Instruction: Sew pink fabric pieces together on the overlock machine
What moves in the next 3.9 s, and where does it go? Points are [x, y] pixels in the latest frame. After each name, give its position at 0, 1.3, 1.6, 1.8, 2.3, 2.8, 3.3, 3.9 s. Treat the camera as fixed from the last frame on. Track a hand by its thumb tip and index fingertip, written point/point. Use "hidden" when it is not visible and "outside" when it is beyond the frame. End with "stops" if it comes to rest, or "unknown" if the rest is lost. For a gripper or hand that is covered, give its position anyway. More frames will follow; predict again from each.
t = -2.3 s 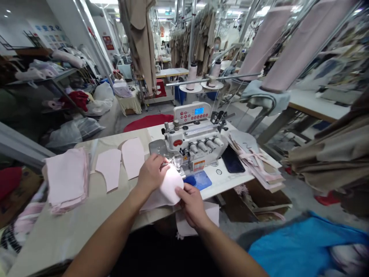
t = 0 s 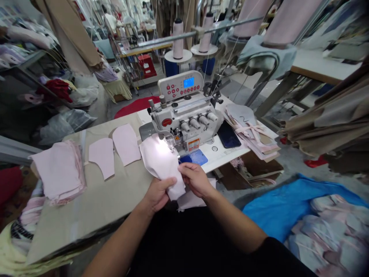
pink fabric piece with rounded end: [163, 163] [158, 151] [155, 143] [154, 137] [150, 133] [159, 164] [186, 188] [199, 195]
left hand: [177, 179]/[175, 165] [188, 196]/[187, 193] [170, 161]/[171, 158] [165, 152]/[164, 150] [152, 141]/[153, 137] [169, 189]/[174, 175] [186, 203]/[189, 192] [187, 203]/[185, 192]
right hand: [178, 168]/[179, 172] [175, 164]/[177, 169] [175, 162]/[178, 170] [177, 158]/[181, 169] [175, 164]/[177, 172] [174, 160]/[171, 172] [192, 174]/[187, 167] [214, 184]/[215, 185]

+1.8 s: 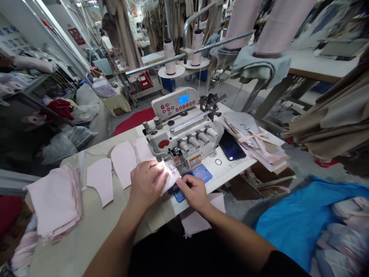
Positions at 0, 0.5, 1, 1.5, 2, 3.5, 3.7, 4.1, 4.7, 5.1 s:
pink fabric piece with rounded end: [151, 158] [147, 153] [159, 189] [191, 212] [207, 215] [207, 209] stops
pink fabric piece with pointed side: [100, 178] [100, 178] [100, 178] [100, 178] [100, 178] [95, 183] [87, 187] [86, 221] [108, 243] [116, 237]
left hand: [165, 174]/[164, 171] [150, 161]/[151, 157] [171, 219]/[175, 202] [193, 231]/[195, 215] [194, 226]/[191, 212] [93, 190]/[98, 189] [93, 194]/[101, 191] [44, 251]/[51, 231] [91, 233]/[99, 221] [134, 180]/[135, 180]
right hand: [178, 179]/[184, 191] [177, 186]/[180, 195] [175, 183]/[173, 196] [195, 199]/[190, 188] [222, 202]/[223, 200] [180, 233]/[169, 234] [164, 240]/[147, 243] [124, 202]/[113, 205] [135, 244]/[142, 235] [139, 244]/[147, 234]

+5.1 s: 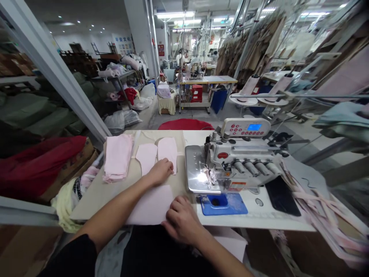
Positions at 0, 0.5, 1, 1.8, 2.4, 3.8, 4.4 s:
pink fabric piece with rounded end: [168, 152] [168, 154] [144, 209] [143, 208] [146, 208] [201, 195] [201, 197]
left hand: [173, 171]/[173, 171] [169, 164]/[171, 166] [122, 200]/[123, 198] [158, 197]/[163, 192] [165, 186]/[159, 191] [209, 181]/[209, 181] [215, 191]/[216, 196]
right hand: [164, 224]/[171, 221] [176, 212]/[174, 199] [165, 206]/[165, 196] [169, 201]/[171, 201] [170, 211]/[172, 202] [200, 200]/[198, 197] [215, 198]/[213, 200]

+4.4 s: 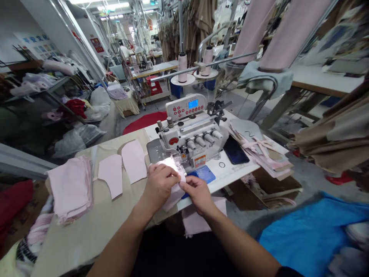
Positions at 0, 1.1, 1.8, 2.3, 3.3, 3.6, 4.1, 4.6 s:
pink fabric piece with rounded end: [173, 186] [169, 186] [169, 182] [165, 165] [157, 146] [157, 167] [183, 207] [203, 226]
left hand: [178, 176]/[181, 180] [183, 203]/[178, 184] [190, 209]/[186, 193] [188, 203]/[190, 201] [160, 154]/[163, 153] [156, 171]/[156, 162] [211, 255]/[212, 233] [194, 231]/[196, 236]
right hand: [180, 183]/[181, 184] [183, 184]/[185, 185] [184, 199]/[188, 200] [183, 185]/[186, 187] [183, 180]/[185, 188] [179, 183]/[182, 191] [193, 176]/[188, 177] [224, 215]/[221, 209]

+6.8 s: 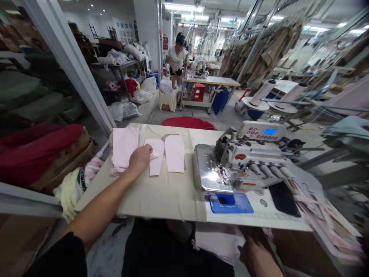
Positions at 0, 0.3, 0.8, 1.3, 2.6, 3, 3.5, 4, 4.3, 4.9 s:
pink fabric piece with pointed side: [155, 152] [156, 156] [152, 176] [162, 197] [172, 200] [172, 200] [172, 200] hidden hidden hidden
pink fabric piece with rounded end: [175, 152] [175, 152] [175, 152] [175, 152] [178, 155] [146, 231] [153, 200] [150, 200] [153, 200] [194, 195]
left hand: [150, 152]/[152, 153] [163, 175]/[164, 174] [127, 183]/[135, 178] [150, 184]/[154, 183] [183, 145]/[184, 144] [142, 216]/[143, 220] [131, 193]/[133, 193] [175, 188]/[176, 184] [177, 180]/[174, 182] [208, 173]/[204, 171]
right hand: [241, 244]/[240, 237] [191, 228]/[186, 215] [177, 177]/[173, 176] [173, 214]/[179, 213] [182, 209]/[180, 192] [175, 227]/[171, 227] [182, 198]/[180, 194] [181, 200]/[181, 199] [183, 207]/[184, 206] [212, 203]/[208, 205]

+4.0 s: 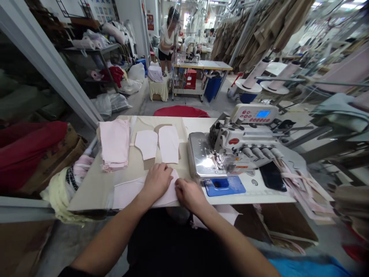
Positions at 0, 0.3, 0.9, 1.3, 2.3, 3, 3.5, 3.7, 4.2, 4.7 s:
pink fabric piece with rounded end: [147, 192] [149, 191] [190, 182] [210, 179] [210, 178] [207, 175] [206, 174] [206, 174] [206, 161] [204, 147]
left hand: [171, 177]/[171, 173] [173, 169]/[169, 171] [202, 160]/[199, 158] [213, 158]/[211, 160] [219, 172]/[224, 177] [206, 181]/[202, 176] [225, 198]/[217, 183] [226, 202]/[217, 186] [234, 209]/[234, 207] [217, 165]/[215, 163]
right hand: [178, 188]/[178, 187] [180, 194]/[181, 193] [207, 188]/[204, 190] [217, 182]/[212, 180] [218, 182]/[215, 183] [231, 189]/[226, 192] [230, 192]/[225, 194] [230, 195]/[225, 198] [227, 182]/[224, 183] [228, 177]/[227, 182]

